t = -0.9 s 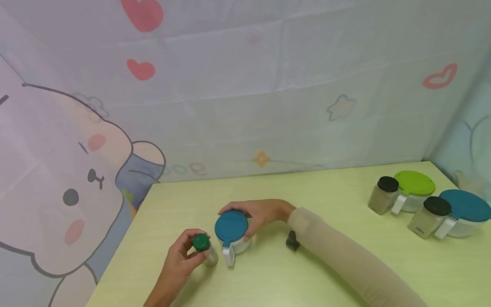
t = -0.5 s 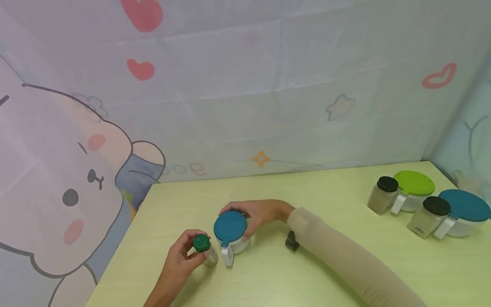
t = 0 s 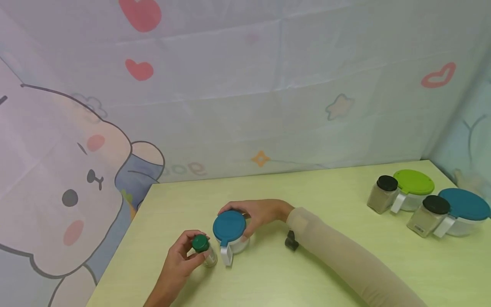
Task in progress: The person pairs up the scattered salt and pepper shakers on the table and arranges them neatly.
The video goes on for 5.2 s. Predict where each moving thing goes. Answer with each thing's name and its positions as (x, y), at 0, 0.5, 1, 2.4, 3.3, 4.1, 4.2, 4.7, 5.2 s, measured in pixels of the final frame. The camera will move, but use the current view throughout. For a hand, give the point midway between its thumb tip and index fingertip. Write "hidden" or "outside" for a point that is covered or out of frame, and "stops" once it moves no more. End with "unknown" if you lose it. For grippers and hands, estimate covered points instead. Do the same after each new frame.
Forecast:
left hand: (209, 237) (208, 238) (207, 239) (208, 238) (208, 236) (208, 234) (208, 233) (208, 230) (210, 225)

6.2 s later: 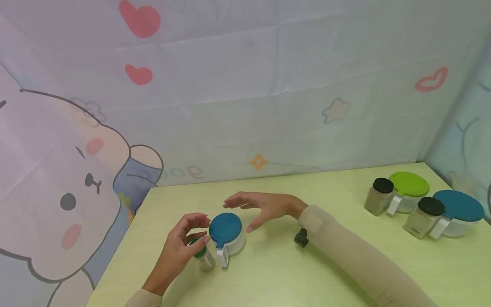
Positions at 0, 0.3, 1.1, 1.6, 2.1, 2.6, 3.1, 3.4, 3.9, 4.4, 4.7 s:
left hand: (209, 221) (211, 219) (218, 213) (219, 210) (227, 205) (236, 201) (243, 198) (246, 198) (253, 198) (260, 199) (265, 200)
right hand: (235, 211) (238, 209) (249, 206) (253, 205) (264, 201) (275, 197) (282, 194) (290, 195) (306, 195) (320, 193) (329, 192)

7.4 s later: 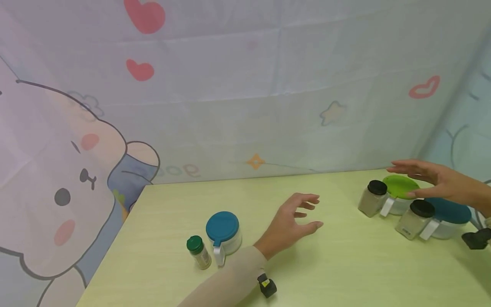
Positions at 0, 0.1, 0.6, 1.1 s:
left hand: (315, 207) (316, 207) (325, 204) (333, 202)

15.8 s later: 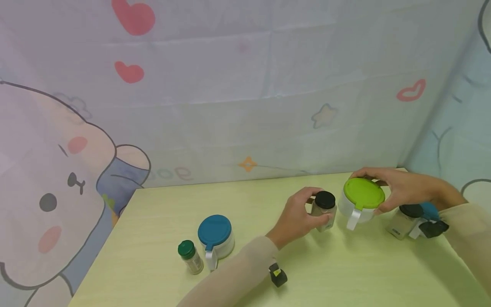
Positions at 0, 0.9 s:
square shaker jar with black cap: (323, 211) (311, 217)
white container with lime green lid: (361, 201) (347, 206)
left hand: (321, 201) (310, 208)
right hand: (353, 193) (338, 198)

